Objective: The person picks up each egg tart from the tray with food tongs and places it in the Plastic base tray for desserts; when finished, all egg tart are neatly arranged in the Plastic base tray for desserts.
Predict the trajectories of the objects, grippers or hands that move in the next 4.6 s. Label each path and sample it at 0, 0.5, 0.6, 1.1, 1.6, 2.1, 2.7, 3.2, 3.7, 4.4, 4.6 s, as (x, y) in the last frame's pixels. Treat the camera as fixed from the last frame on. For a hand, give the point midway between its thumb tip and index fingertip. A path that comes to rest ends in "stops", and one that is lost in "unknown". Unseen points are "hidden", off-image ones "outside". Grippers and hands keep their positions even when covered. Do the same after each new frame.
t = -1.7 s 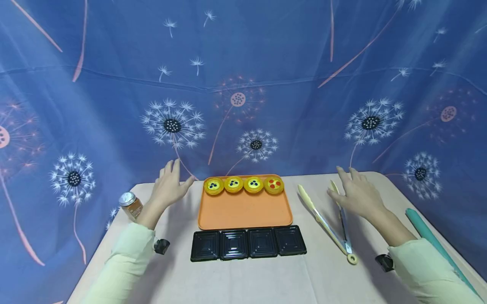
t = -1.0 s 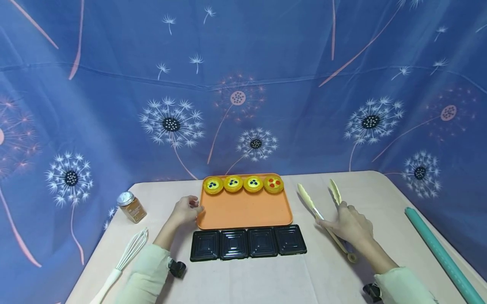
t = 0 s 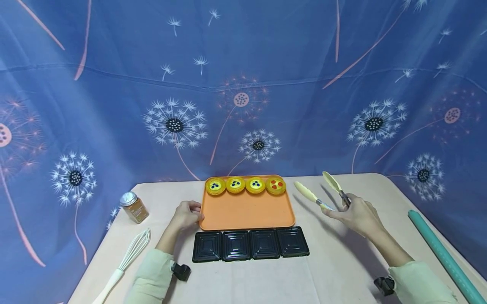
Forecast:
metal tongs with cream tips: (338, 203) (323, 189) (320, 188) (310, 186) (307, 185) (309, 179) (318, 181) (332, 200) (337, 214) (334, 231) (334, 231)
egg tart with red berries: (276, 186) (276, 186) (276, 186) (276, 186) (276, 185) (277, 179) (279, 185) (287, 204) (291, 220) (293, 238) (294, 238)
right hand: (341, 212) (327, 194) (322, 190) (314, 185) (311, 184) (312, 178) (321, 183) (334, 202) (339, 218) (337, 233) (338, 233)

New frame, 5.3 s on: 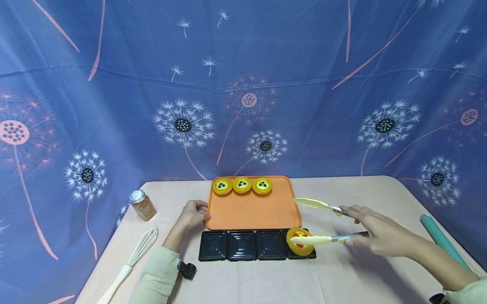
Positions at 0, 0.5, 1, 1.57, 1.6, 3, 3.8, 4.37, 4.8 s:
metal tongs with cream tips: (346, 225) (326, 197) (303, 183) (293, 185) (293, 185) (298, 180) (308, 195) (313, 208) (309, 226)
egg tart with blueberries: (263, 186) (263, 186) (263, 186) (263, 186) (263, 186) (265, 179) (268, 197) (270, 214) (270, 236)
right hand: (348, 224) (330, 197) (307, 184) (297, 184) (297, 185) (302, 180) (312, 197) (318, 212) (313, 229)

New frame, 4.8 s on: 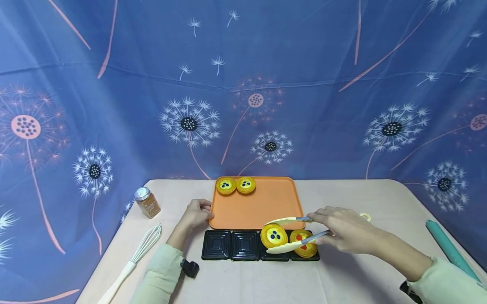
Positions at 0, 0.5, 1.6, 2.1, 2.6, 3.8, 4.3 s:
metal tongs with cream tips: (314, 228) (311, 230) (316, 216) (300, 187) (279, 185) (274, 182) (279, 181)
right hand: (317, 231) (315, 234) (317, 218) (303, 188) (284, 184) (278, 182) (284, 181)

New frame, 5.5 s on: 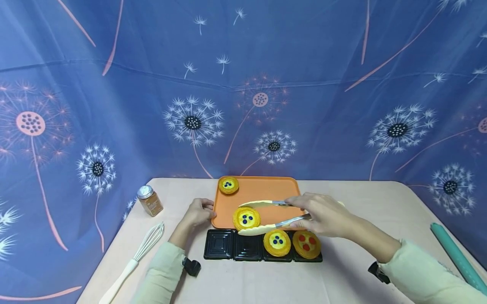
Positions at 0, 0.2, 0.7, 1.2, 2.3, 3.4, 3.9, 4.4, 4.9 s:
metal tongs with cream tips: (287, 213) (285, 223) (284, 229) (285, 224) (276, 186) (255, 184) (259, 179) (263, 177) (263, 197)
egg tart with blueberries: (247, 220) (246, 231) (247, 240) stops
egg tart with blueberries: (228, 185) (228, 185) (228, 185) (228, 185) (228, 185) (229, 184) (231, 178) (232, 178) (224, 202)
right hand: (293, 216) (290, 225) (287, 234) (288, 227) (281, 187) (259, 184) (262, 179) (267, 179) (266, 200)

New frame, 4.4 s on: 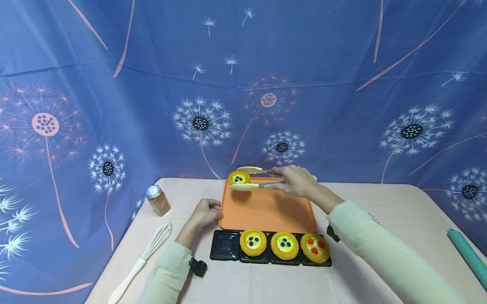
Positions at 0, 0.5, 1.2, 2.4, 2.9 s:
metal tongs with cream tips: (271, 178) (271, 198) (263, 223) (290, 221) (359, 214)
egg tart with blueberries: (239, 179) (231, 203) (224, 235) (225, 243) (225, 243)
right hand: (275, 180) (274, 202) (265, 228) (293, 223) (361, 214)

